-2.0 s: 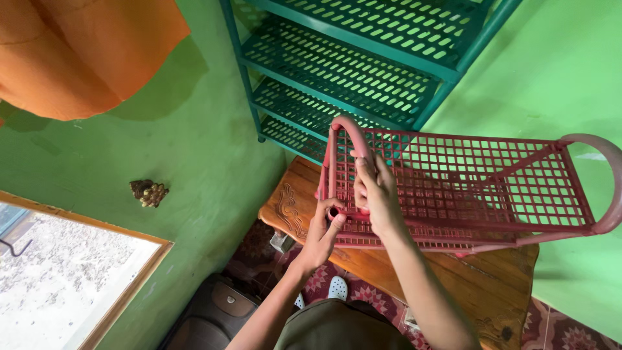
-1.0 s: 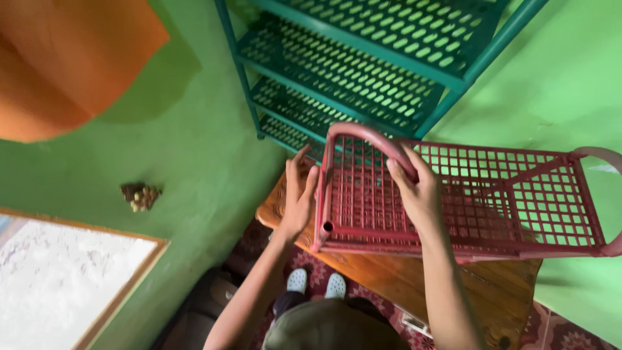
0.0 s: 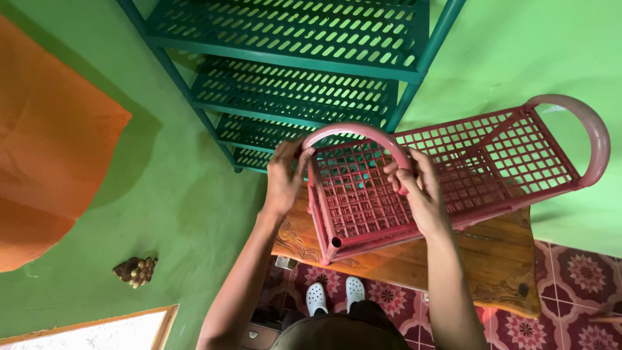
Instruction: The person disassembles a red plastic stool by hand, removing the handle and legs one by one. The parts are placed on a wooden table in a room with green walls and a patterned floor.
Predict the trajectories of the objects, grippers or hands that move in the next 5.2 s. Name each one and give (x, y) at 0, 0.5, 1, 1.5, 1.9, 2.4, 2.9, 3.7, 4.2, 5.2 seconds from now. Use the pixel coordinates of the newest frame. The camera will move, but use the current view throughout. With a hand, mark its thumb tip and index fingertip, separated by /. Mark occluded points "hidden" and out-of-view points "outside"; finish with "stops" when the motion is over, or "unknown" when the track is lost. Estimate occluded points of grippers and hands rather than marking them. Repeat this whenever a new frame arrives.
curved red plastic handle: (362, 130) (394, 183) (562, 341) outside outside (608, 233) (547, 210) (546, 195) stops
left hand: (312, 152)/(305, 139) (328, 201)/(325, 188) (441, 309)/(434, 286) (497, 300)/(493, 287) (521, 273)/(521, 261) (534, 254)/(519, 237) (499, 236)/(479, 218) (510, 229)/(504, 214) (540, 245)/(511, 239) (519, 234)/(537, 231)
right hand: (401, 171)/(397, 153) (435, 215)/(437, 193) (560, 347)/(556, 318) outside/(595, 340) (611, 318)/(619, 308) (590, 271)/(595, 260) (544, 240)/(548, 233) (553, 223)/(556, 223) (550, 238)/(541, 242) (566, 234)/(570, 218)

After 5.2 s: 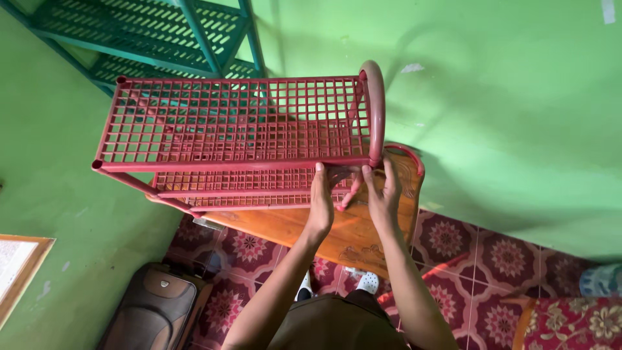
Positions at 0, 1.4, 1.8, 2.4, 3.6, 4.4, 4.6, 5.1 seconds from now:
curved red plastic handle: (376, 105) (376, 105) (376, 105) (376, 105) (389, 96) (440, 94) (437, 142) (462, 191)
left hand: (317, 166)/(347, 167) (357, 170)/(349, 152) (356, 169)/(342, 157) (352, 163)/(351, 146) (365, 89)/(366, 75) (377, 106)/(375, 93) (385, 156)/(382, 147) (418, 199)/(421, 179)
right hand: (366, 167)/(373, 152) (340, 182)/(350, 160) (340, 183)/(345, 165) (345, 175)/(351, 161) (384, 115)/(398, 94) (463, 155)/(457, 144) (451, 185)/(443, 179) (468, 229)/(467, 223)

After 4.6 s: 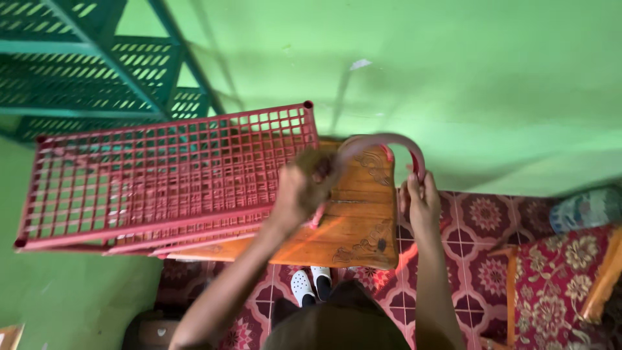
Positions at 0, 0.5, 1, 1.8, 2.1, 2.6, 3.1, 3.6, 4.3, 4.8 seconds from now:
curved red plastic handle: (387, 139) (427, 177) (401, 150) (376, 133) (376, 129) (367, 133) stops
red plastic mesh shelf panel: (173, 173) (173, 173) (173, 173) (173, 173) (173, 173) (173, 173) (173, 173) (173, 173) (190, 191) (196, 199)
left hand: (338, 169)/(333, 161) (383, 201)/(380, 181) (371, 176)/(368, 169) (359, 162)/(344, 151) (362, 158)/(345, 143) (366, 169)/(363, 168) (349, 228)/(362, 238) (318, 212)/(321, 192) (322, 210)/(335, 209) (323, 212)/(336, 208)
right hand: (412, 175)/(404, 171) (440, 209)/(438, 203) (431, 181)/(436, 168) (399, 157)/(401, 148) (397, 151)/(403, 141) (402, 158)/(405, 162) (367, 177)/(372, 181) (336, 199)/(327, 177) (343, 203)/(328, 185) (344, 205)/(330, 186)

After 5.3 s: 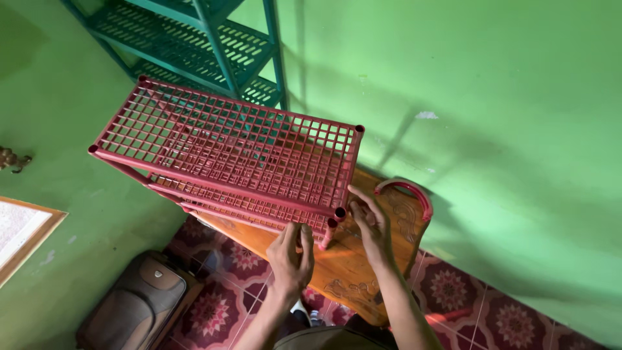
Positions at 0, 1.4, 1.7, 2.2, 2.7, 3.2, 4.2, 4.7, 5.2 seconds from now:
left hand: (306, 223)/(305, 233) (361, 153)/(347, 140) (361, 147)/(345, 138) (361, 144)/(350, 134) (363, 134)/(354, 126) (317, 184)/(313, 174) (202, 183)/(205, 182) (89, 166)/(87, 160) (64, 121)/(96, 125)
right hand: (351, 207)/(349, 189) (351, 140)/(338, 139) (351, 138)/(339, 141) (351, 139)/(334, 137) (355, 156)/(351, 149) (344, 183)/(346, 181) (291, 221)/(294, 205) (142, 187)/(132, 169) (118, 139)/(61, 114)

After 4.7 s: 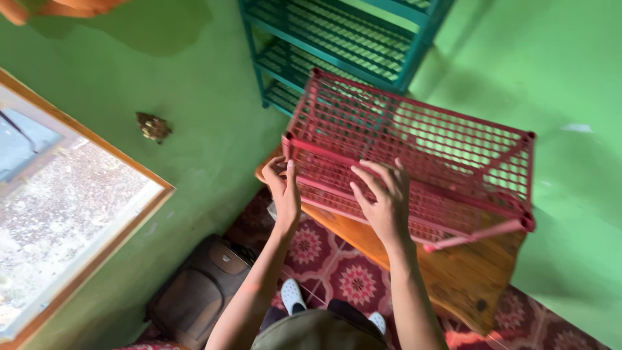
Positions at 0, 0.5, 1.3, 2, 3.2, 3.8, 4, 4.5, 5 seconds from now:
red plastic mesh shelf panel: (410, 142) (410, 142) (417, 129) (423, 130) (440, 134) (443, 133) (445, 133) (455, 136) (468, 123)
left hand: (291, 162)/(282, 156) (276, 121)/(293, 126) (285, 120)/(292, 137) (303, 128)/(309, 129) (335, 57)/(348, 67) (336, 55)/(352, 72) (337, 58)/(352, 74) (332, 58)/(342, 79) (352, 76)/(335, 51)
right hand: (353, 185)/(357, 168) (326, 140)/(291, 115) (335, 127)/(293, 103) (349, 136)/(311, 116) (347, 50)/(357, 78) (345, 52)/(363, 79) (348, 55)/(366, 80) (359, 44)/(374, 75) (347, 39)/(360, 60)

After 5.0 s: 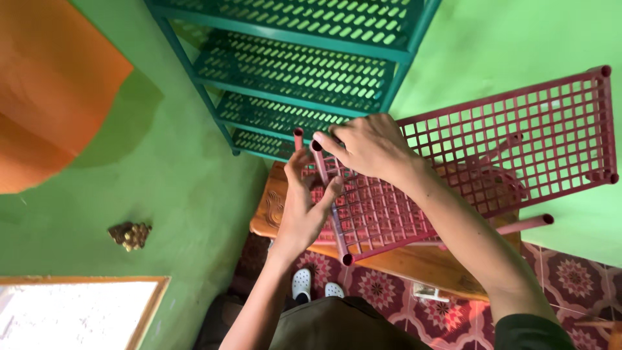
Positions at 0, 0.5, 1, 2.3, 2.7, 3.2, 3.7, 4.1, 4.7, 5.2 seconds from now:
red plastic mesh shelf panel: (468, 165) (465, 174) (441, 221) (492, 324) (476, 311) (482, 304) (508, 303) (512, 284) stops
left hand: (338, 182)/(307, 148) (342, 236)/(344, 216) (320, 265)/(321, 243) (383, 312)/(390, 309) (395, 321)/(399, 323) (401, 323)/(402, 313) outside/(453, 349) (473, 344)/(471, 342) (474, 334)/(466, 326) (474, 337)/(460, 327)
right hand: (317, 138)/(337, 144) (296, 204)/(320, 184) (454, 285)/(520, 284) (530, 346)/(548, 345) (499, 324)/(511, 312) (503, 318)/(511, 306) (536, 308)/(533, 293) (540, 334)/(543, 311) (535, 337)/(541, 317) (533, 335)/(540, 314)

